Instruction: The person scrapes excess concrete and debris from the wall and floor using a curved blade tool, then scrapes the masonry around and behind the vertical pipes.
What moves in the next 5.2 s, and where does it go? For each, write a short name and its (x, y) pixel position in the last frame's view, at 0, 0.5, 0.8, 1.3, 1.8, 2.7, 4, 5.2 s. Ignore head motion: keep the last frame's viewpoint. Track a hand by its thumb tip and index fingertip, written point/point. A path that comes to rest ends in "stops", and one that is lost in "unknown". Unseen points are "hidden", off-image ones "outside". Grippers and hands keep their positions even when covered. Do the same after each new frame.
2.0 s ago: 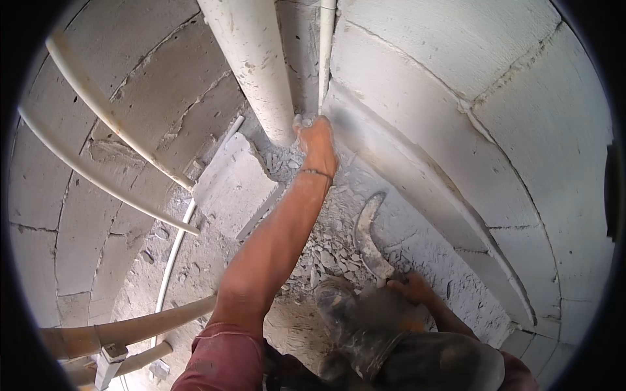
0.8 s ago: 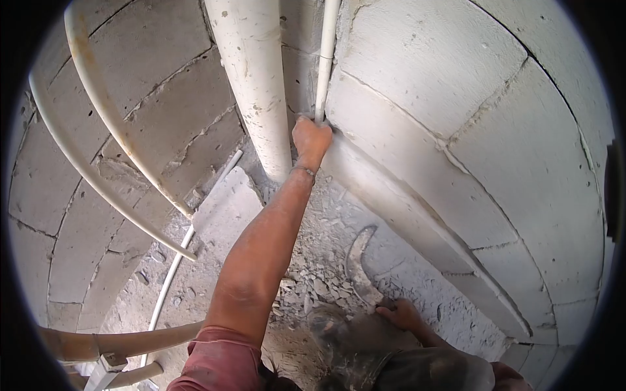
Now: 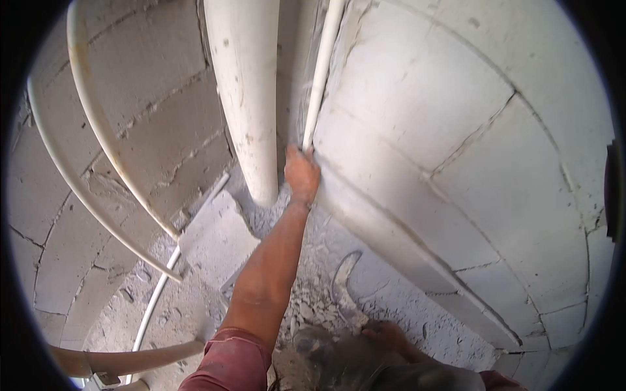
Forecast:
curved metal sickle: (341, 291) (348, 301) (353, 298) (360, 297) (355, 299) (338, 287) (293, 250) outside
left hand: (310, 147)/(297, 148) (321, 132)/(309, 131) unknown
right hand: (364, 333)/(367, 326) (369, 321)/(371, 315) (367, 315)/(369, 310) (374, 308)/(376, 305) (372, 319)/(375, 317) (369, 344)/(373, 344) outside/(401, 310) unknown

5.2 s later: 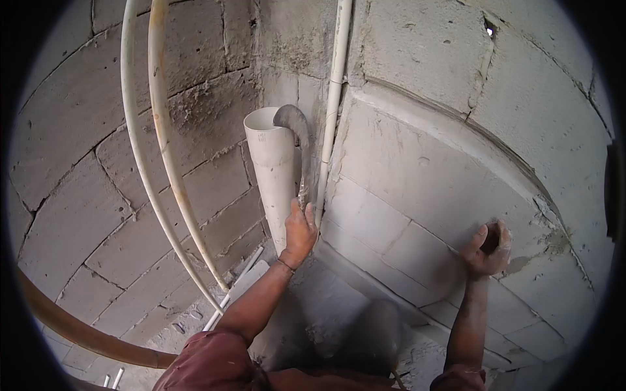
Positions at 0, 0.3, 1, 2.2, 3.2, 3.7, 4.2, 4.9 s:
curved metal sickle: (306, 152) (282, 144) (300, 132) (289, 146) (292, 163) (310, 160) (291, 155) (312, 164)
left hand: (310, 205)/(302, 203) (305, 201)/(298, 198) (310, 200)/(302, 196) (310, 210)/(302, 204) (315, 218)/(308, 211) (311, 218)/(307, 212) (310, 213)/(304, 209) (314, 219)/(307, 215)

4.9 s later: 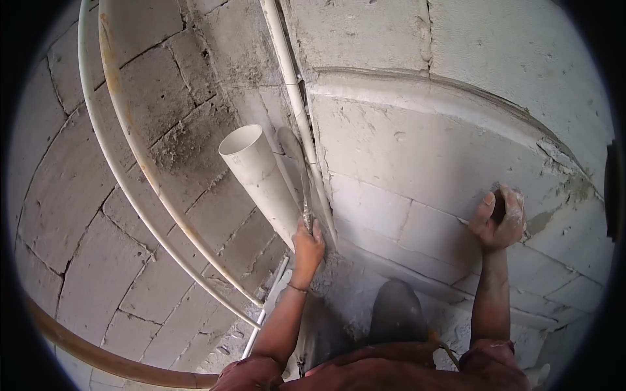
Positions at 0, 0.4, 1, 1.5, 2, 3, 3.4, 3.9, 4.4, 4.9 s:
curved metal sickle: (301, 168) (302, 169) (296, 163) (275, 149) (271, 129) (273, 122) (289, 125) (267, 121) (287, 130) (283, 120)
left hand: (317, 221)/(310, 219) (320, 222)/(315, 220) (306, 221)/(301, 216) (301, 213)/(295, 207) (297, 195)/(291, 190) (294, 190)/(290, 186) (301, 201)/(295, 196) (299, 194)/(296, 194) (301, 203)/(295, 200) (292, 190)/(288, 186)

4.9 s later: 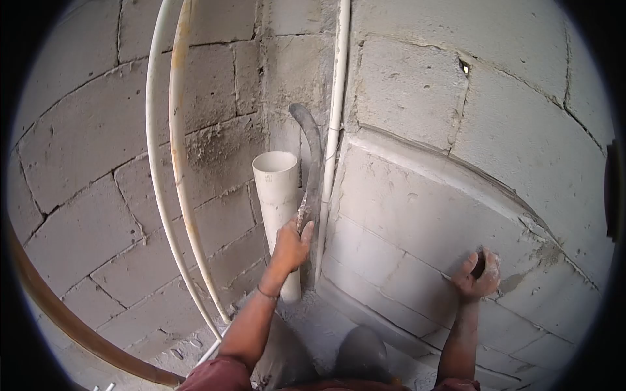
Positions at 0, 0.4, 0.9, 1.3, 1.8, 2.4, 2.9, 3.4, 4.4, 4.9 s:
curved metal sickle: (315, 156) (321, 144) (321, 149) (319, 156) (310, 168) (309, 175) (315, 203) (305, 192) (305, 244) (321, 228)
left hand: (306, 220)/(301, 215) (306, 219)/(301, 211) (309, 216)/(302, 210) (306, 224)/(299, 217) (306, 232)/(298, 228) (307, 244)/(301, 237) (304, 261)/(299, 253) (300, 249)/(294, 243) (297, 309)/(303, 309) (262, 310)/(253, 294)
right hand: (475, 255)/(486, 248) (476, 254)/(487, 247) (474, 253)/(486, 246) (477, 252)/(486, 245) (475, 253)/(486, 246) (475, 254)/(486, 246) (479, 255)/(489, 249) (475, 252)/(485, 246) (308, 318)/(294, 314) (298, 283)/(311, 277)

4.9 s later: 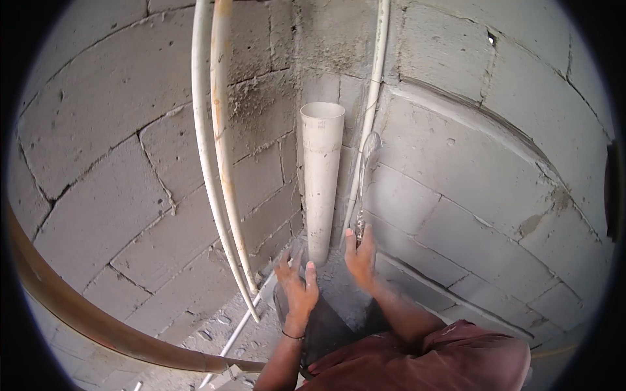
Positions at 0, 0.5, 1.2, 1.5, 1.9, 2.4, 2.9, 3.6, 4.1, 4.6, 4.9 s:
curved metal sickle: (364, 176) (354, 117) (338, 77) (351, 62) (354, 55) (370, 60) (365, 67) (359, 106) (361, 117) (358, 130) (354, 148)
left hand: (313, 265)/(301, 250) (302, 276)/(285, 271) (301, 275)/(286, 271) (301, 276)/(286, 272) (300, 276)/(284, 272) (299, 275)/(283, 272) (296, 276)/(281, 272) (292, 277)/(278, 272) stops
right hand: (347, 232)/(356, 226) (340, 172)/(353, 170) (339, 151)/(355, 146) (347, 138)/(361, 132) (348, 125)/(361, 124) (349, 123)/(356, 128) (346, 123)/(353, 130) (340, 166)/(348, 167) (342, 169)/(351, 165) (339, 177)/(348, 176) (338, 185)/(344, 187)

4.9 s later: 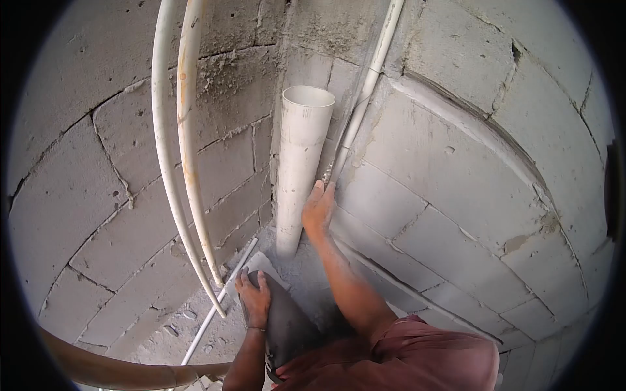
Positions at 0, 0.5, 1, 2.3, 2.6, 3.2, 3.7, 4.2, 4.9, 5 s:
curved metal sickle: (338, 142) (338, 142) (339, 146) (332, 156) (334, 161) (332, 178) (330, 172) (332, 172) (336, 160) (338, 155)
right hand: (316, 181)/(322, 184) (319, 189)/(329, 188) (319, 186)/(330, 183) (315, 197)/(324, 192) (319, 200)/(324, 198) (317, 212)/(320, 209) (314, 205)/(318, 205) (314, 208)/(319, 209) (314, 200)/(324, 198) (314, 198)/(321, 197)

